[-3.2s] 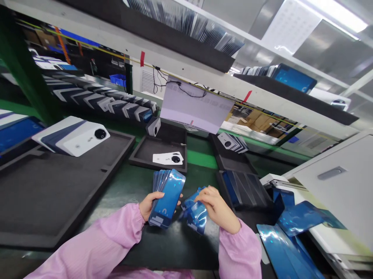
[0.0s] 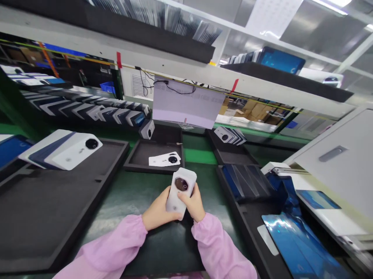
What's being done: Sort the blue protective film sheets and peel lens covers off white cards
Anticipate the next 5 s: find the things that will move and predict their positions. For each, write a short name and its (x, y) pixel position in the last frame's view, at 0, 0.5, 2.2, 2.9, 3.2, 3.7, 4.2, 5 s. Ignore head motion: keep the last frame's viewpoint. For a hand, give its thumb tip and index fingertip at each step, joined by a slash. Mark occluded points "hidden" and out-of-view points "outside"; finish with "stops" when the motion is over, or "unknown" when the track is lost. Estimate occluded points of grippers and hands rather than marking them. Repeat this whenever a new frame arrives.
stack of white phone back covers with blue inner film: (181, 193) (170, 208) (162, 203) (163, 201) (163, 200) (162, 201) (161, 200) (162, 204)
right hand: (177, 193)/(185, 182) (171, 209)/(176, 185) (172, 231)/(162, 227) (172, 226)/(162, 202) (170, 226)/(160, 211) (168, 227)/(159, 216) (167, 227)/(162, 208) (166, 214)/(163, 199)

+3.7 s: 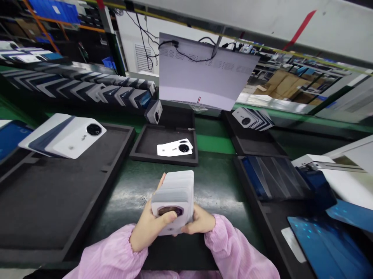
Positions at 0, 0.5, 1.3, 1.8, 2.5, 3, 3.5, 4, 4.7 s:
stack of white phone back covers with blue inner film: (174, 204) (173, 203) (174, 207) (177, 208) (176, 198) (179, 198) (182, 199) (183, 194) (197, 182)
single white phone back cover: hidden hidden hidden hidden hidden hidden hidden (173, 195) (172, 169)
left hand: (178, 211)/(172, 179) (174, 207)/(170, 179) (174, 205)/(181, 196) (172, 197)/(178, 190) (170, 197)/(175, 183) (174, 201)/(178, 189) (177, 205)/(181, 187) (174, 195)/(176, 180) (170, 170)/(172, 161)
right hand: (182, 234)/(170, 217) (181, 233)/(174, 209) (178, 220)/(174, 199) (187, 209)/(185, 185) (189, 198)/(187, 188) (194, 195)/(193, 182) (194, 199)/(192, 180) (197, 193)/(198, 177) (211, 186)/(213, 172)

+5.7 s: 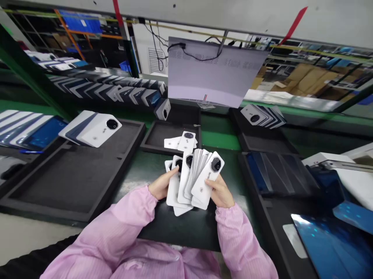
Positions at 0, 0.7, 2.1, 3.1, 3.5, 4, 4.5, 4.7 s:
stack of white phone back covers with blue inner film: (193, 181) (187, 185) (191, 187) stops
left hand: (179, 167)/(189, 171) (184, 191)/(190, 179) (184, 192)/(189, 178) (187, 194)/(191, 188) (184, 195)/(191, 187) (184, 196)/(191, 182) (184, 191)/(190, 184) (187, 192)/(191, 183)
right hand: (205, 180)/(206, 166) (196, 186)/(195, 172) (207, 173)/(206, 170) (205, 173)/(205, 168) (210, 170)/(210, 166) (206, 173)/(207, 167) (207, 172)/(208, 166) (209, 172)/(210, 165)

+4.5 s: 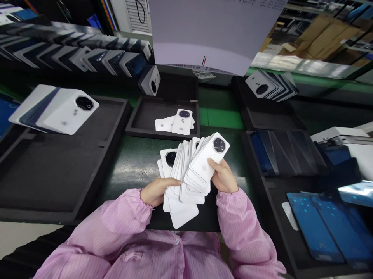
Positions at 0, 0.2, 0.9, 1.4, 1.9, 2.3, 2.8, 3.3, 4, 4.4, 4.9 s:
left hand: (183, 182)/(189, 172) (186, 184)/(191, 171) (186, 186)/(192, 181) (183, 195)/(191, 184) (181, 176)/(189, 181) (181, 168)/(193, 173) (176, 162)/(195, 170) (178, 165)/(194, 170) (181, 175)/(193, 176) (180, 184)/(187, 169) (183, 183)/(188, 169)
right hand: (210, 158)/(210, 150) (212, 158)/(212, 149) (209, 158)/(209, 150) (213, 156)/(214, 149) (207, 158)/(208, 152) (201, 161)/(203, 154) (201, 162)/(202, 155) (202, 162)/(203, 155) (204, 162)/(204, 151) (209, 160)/(209, 150) (206, 164)/(207, 148)

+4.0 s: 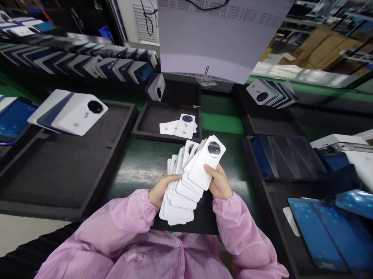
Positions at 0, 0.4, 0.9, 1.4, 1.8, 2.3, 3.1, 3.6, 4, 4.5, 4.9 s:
stack of white phone back covers with blue inner film: (189, 181) (190, 179) (190, 176) (193, 186) (193, 187) (198, 189) (196, 184) (194, 177) (198, 177) (190, 173) (179, 175)
single blue-filmed phone back cover: (356, 202) (356, 202) (356, 202) (356, 202) (356, 202) (356, 202) (289, 241) hidden hidden hidden hidden
left hand: (184, 177)/(195, 177) (183, 184)/(189, 171) (186, 184)/(190, 170) unknown
right hand: (206, 165)/(206, 154) (210, 162)/(211, 153) (207, 166)/(208, 151) (200, 194)/(199, 166) (191, 207)/(200, 160) (196, 216)/(206, 163) (331, 221)/(317, 216) (208, 187)/(215, 170) (206, 192)/(210, 167) (192, 190)/(195, 183) (185, 193)/(190, 190)

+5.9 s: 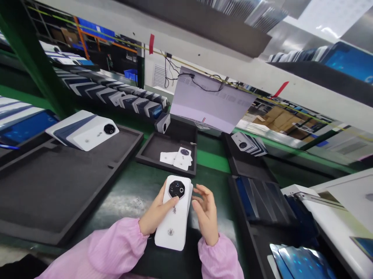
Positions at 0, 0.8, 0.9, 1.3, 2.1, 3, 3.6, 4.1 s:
stack of white phone back covers with blue inner film: (174, 212) (178, 228) (180, 235) (177, 226) (176, 225) (177, 217) (176, 208) (180, 203)
left hand: (179, 197)/(173, 181) (183, 208)/(191, 215) (181, 210)/(188, 215) (185, 226)/(175, 203) (179, 210)/(172, 195) (177, 213)/(171, 187) (172, 201)/(159, 179) (169, 197)/(159, 178)
right hand: (195, 200)/(199, 189) (197, 227)/(195, 196) (194, 222)/(192, 200) (185, 209)/(190, 188) (180, 207)/(189, 190) (192, 198)/(199, 187) (190, 205)/(189, 200) (202, 198)/(203, 192)

